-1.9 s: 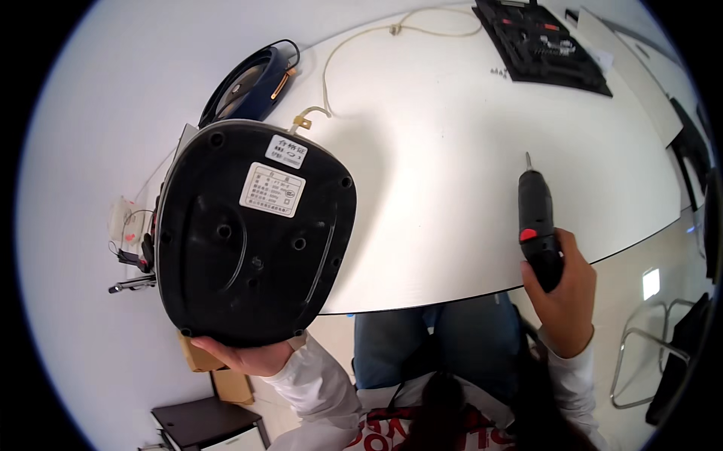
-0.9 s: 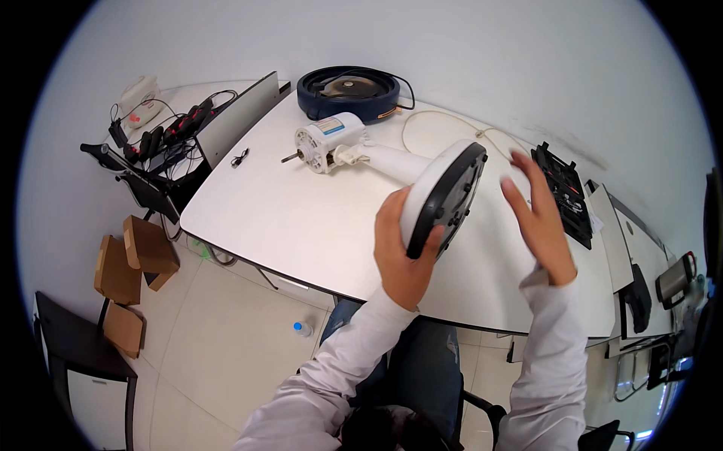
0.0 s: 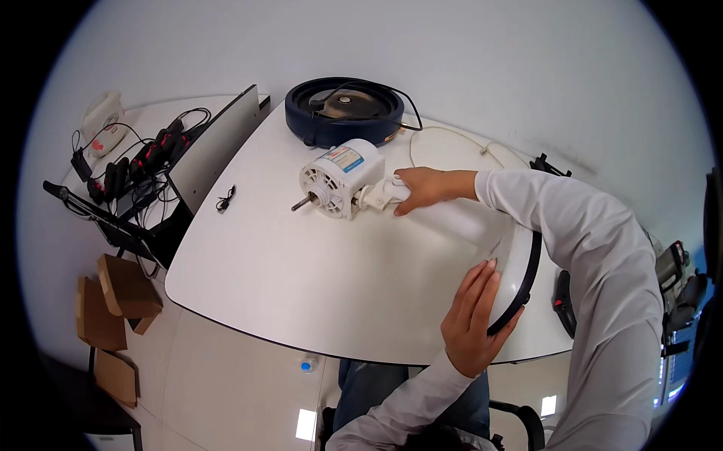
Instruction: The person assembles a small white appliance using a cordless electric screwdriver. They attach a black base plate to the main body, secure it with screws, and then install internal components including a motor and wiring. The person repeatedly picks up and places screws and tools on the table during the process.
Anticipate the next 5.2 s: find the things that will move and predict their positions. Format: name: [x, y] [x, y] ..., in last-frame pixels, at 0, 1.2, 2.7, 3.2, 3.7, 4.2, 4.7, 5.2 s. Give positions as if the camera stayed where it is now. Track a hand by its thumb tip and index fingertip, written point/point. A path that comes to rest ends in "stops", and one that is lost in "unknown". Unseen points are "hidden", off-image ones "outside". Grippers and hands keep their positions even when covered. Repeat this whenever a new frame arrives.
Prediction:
white desk fan body with motor: [458, 223] [512, 218] [514, 216] [513, 205] [488, 210] [437, 193] [418, 183] [454, 190]
black base plate: [528, 282] hidden hidden hidden [506, 280] [463, 264] [447, 252] [459, 244]
left hand: [515, 304]/[497, 272] [510, 304]/[528, 295] [498, 294]/[517, 290] [504, 280]/[524, 273] [465, 290]/[501, 260] [437, 282]/[437, 240] [429, 268]/[407, 224] [432, 273]/[403, 222]
right hand: [397, 217]/[396, 186] [510, 153]/[513, 136] [519, 152]/[523, 135] [516, 119]/[516, 111] [443, 99]/[445, 75] [367, 118]/[380, 104] [361, 137]/[369, 123] [399, 105]/[401, 92]

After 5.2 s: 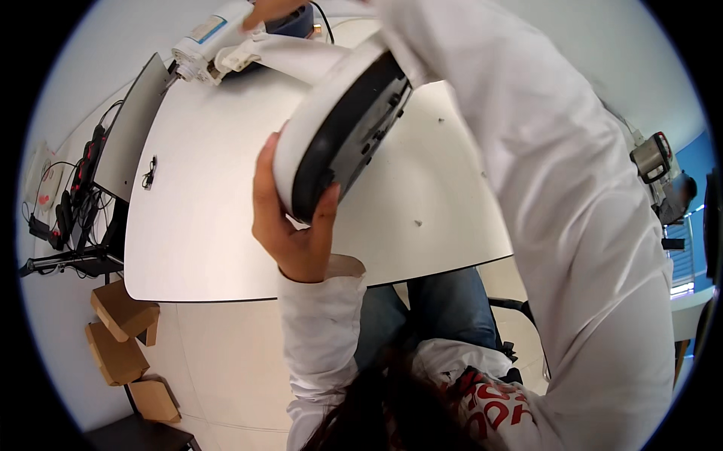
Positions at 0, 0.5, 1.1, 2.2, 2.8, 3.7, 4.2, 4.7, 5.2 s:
white desk fan body with motor: [322, 73] [293, 49] [229, 27] [219, 34] [241, 23] [244, 38] [236, 30] [225, 21] [239, 60]
black base plate: [352, 135] [335, 117] [281, 139] [279, 141] [263, 147] [271, 149] [266, 135] [284, 135] [317, 125]
left hand: [330, 182]/[268, 135] [301, 204]/[216, 184] [248, 248]/[198, 226] [256, 253]/[198, 239] [255, 268]/[194, 253] [284, 264]/[193, 269] [303, 244]/[195, 247] [289, 257]/[196, 263] [293, 233]/[212, 229]
right hand: [253, 15]/[260, 1] [415, 234]/[402, 217] [475, 182]/[474, 180] [423, 127]/[419, 107] [426, 85]/[415, 67] [447, 62]/[445, 56] unknown

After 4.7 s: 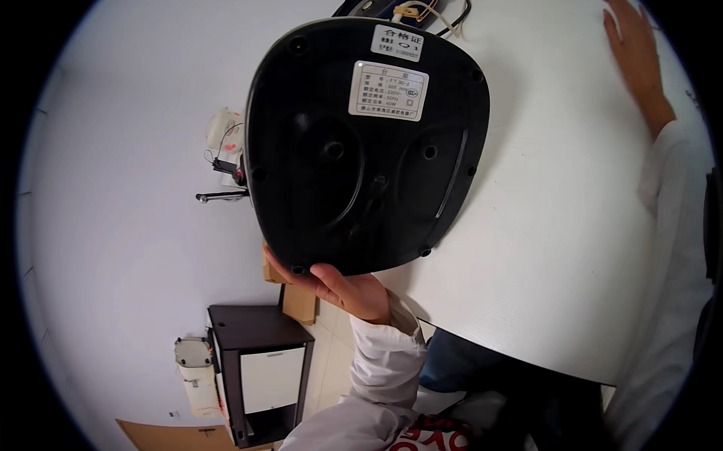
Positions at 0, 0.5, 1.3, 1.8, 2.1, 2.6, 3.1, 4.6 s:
white desk fan body with motor: [258, 68] [270, 106] [268, 110] [274, 115] [265, 119] [266, 124] [270, 128] [347, 115]
black base plate: [367, 147] [385, 142] [368, 144] [380, 136] [375, 141] [378, 140] [379, 142] [383, 161]
left hand: [309, 272]/[267, 248] [330, 252]/[291, 226] [332, 246]/[288, 221] [354, 236]/[288, 225] [354, 232]/[281, 226] [357, 235]/[283, 225] [365, 230]/[285, 222] [372, 265]/[322, 251]

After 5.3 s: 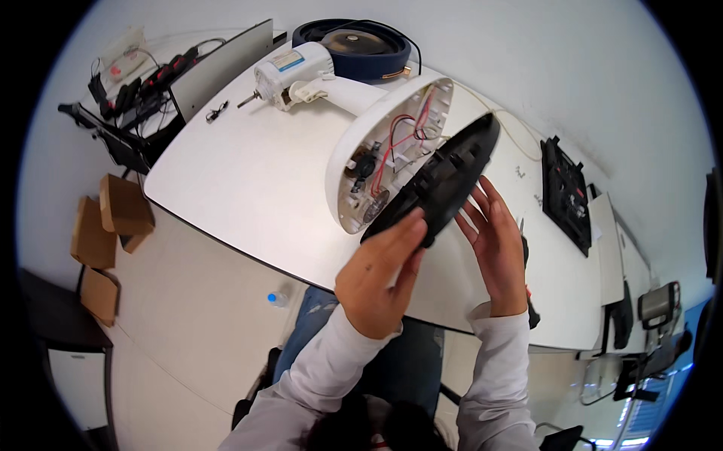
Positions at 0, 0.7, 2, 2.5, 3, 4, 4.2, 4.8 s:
black base plate: [438, 180] [458, 193] [448, 182] [448, 183] [442, 175] [422, 174] stops
black and red cordless screwdriver: [525, 259] [525, 259] [525, 259] [525, 259] [525, 259] [525, 259] [519, 270] [499, 304]
left hand: [411, 250]/[414, 222] [430, 264]/[423, 222] [409, 246]/[399, 210] [410, 243]/[397, 212] [399, 236]/[381, 200] [383, 226]/[357, 192] [380, 224]/[355, 190] [371, 222]/[348, 185]
right hand: [500, 202]/[482, 181] [479, 205]/[487, 186] [422, 251]/[430, 235] [418, 255]/[429, 236] [409, 257]/[420, 232] [514, 296]/[534, 266] [513, 309]/[526, 277] [478, 363]/[480, 317]

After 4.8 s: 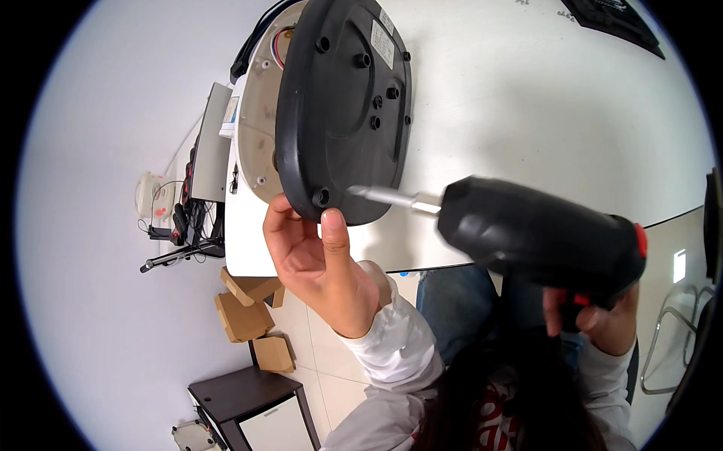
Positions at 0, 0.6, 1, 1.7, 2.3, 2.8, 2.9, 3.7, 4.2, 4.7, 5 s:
black and red cordless screwdriver: [542, 239] [501, 241] [497, 246] [500, 247] [519, 209] [508, 207] [512, 207] [519, 208] [521, 207] stops
left hand: [324, 211]/[286, 192] [337, 214]/[288, 197] [334, 217]/[285, 198] [339, 216]/[289, 200] [356, 217]/[314, 185] [372, 205]/[324, 177] [371, 202]/[324, 175] [370, 205]/[325, 180] [371, 206]/[326, 182] [369, 206]/[327, 185] [366, 207]/[323, 190]
right hand: [564, 322]/[568, 230] [530, 325]/[523, 241] [524, 330]/[526, 246] [527, 329]/[527, 245] [591, 258]/[540, 202] [592, 252]/[539, 208] [591, 258]/[539, 206] [582, 275]/[540, 205] [582, 274]/[543, 204] [584, 272]/[541, 211] [585, 275]/[541, 212]

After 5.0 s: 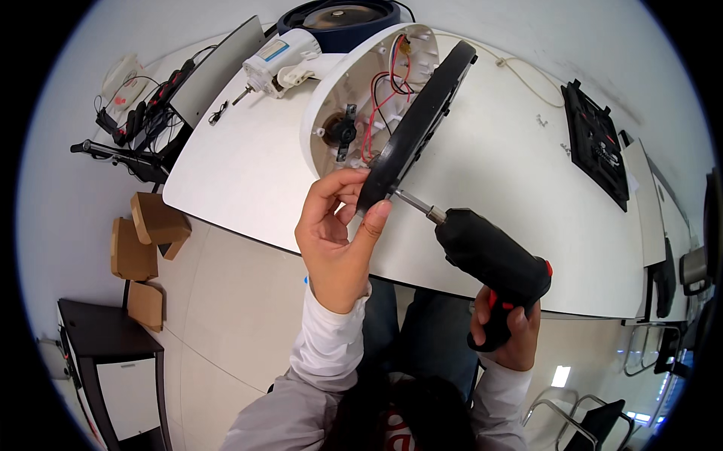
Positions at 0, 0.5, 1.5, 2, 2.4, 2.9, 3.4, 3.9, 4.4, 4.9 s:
white desk fan body with motor: [341, 86] [341, 86] [341, 86] [341, 86] [341, 86] [390, 85] [419, 98] [441, 101] [380, 81] [380, 81]
black base plate: [420, 124] [419, 123] [428, 126] [439, 134] [431, 131] [418, 140] [439, 156] [475, 154] [452, 125] [458, 121]
black and red cordless screwdriver: [495, 259] [494, 261] [536, 233] [531, 227] [527, 239] stops
small silver screw: hidden hidden hidden hidden hidden hidden hidden hidden [442, 234] [476, 268]
left hand: [388, 206]/[359, 173] [386, 205]/[356, 169] [404, 201]/[382, 166] [424, 206]/[412, 175] [429, 200]/[413, 170] [443, 209]/[429, 176] [450, 212]/[437, 172] [470, 214]/[462, 169] [452, 192]/[433, 157] [430, 191]/[405, 154]
right hand: [525, 310]/[495, 267] [523, 313]/[494, 270] [526, 263]/[551, 242] [542, 240]/[573, 205] [372, 10]/[399, 5] [341, 79]/[368, 50] [332, 88]/[336, 69] [341, 84]/[347, 66] [529, 162]/[528, 151] [486, 274]/[489, 261]

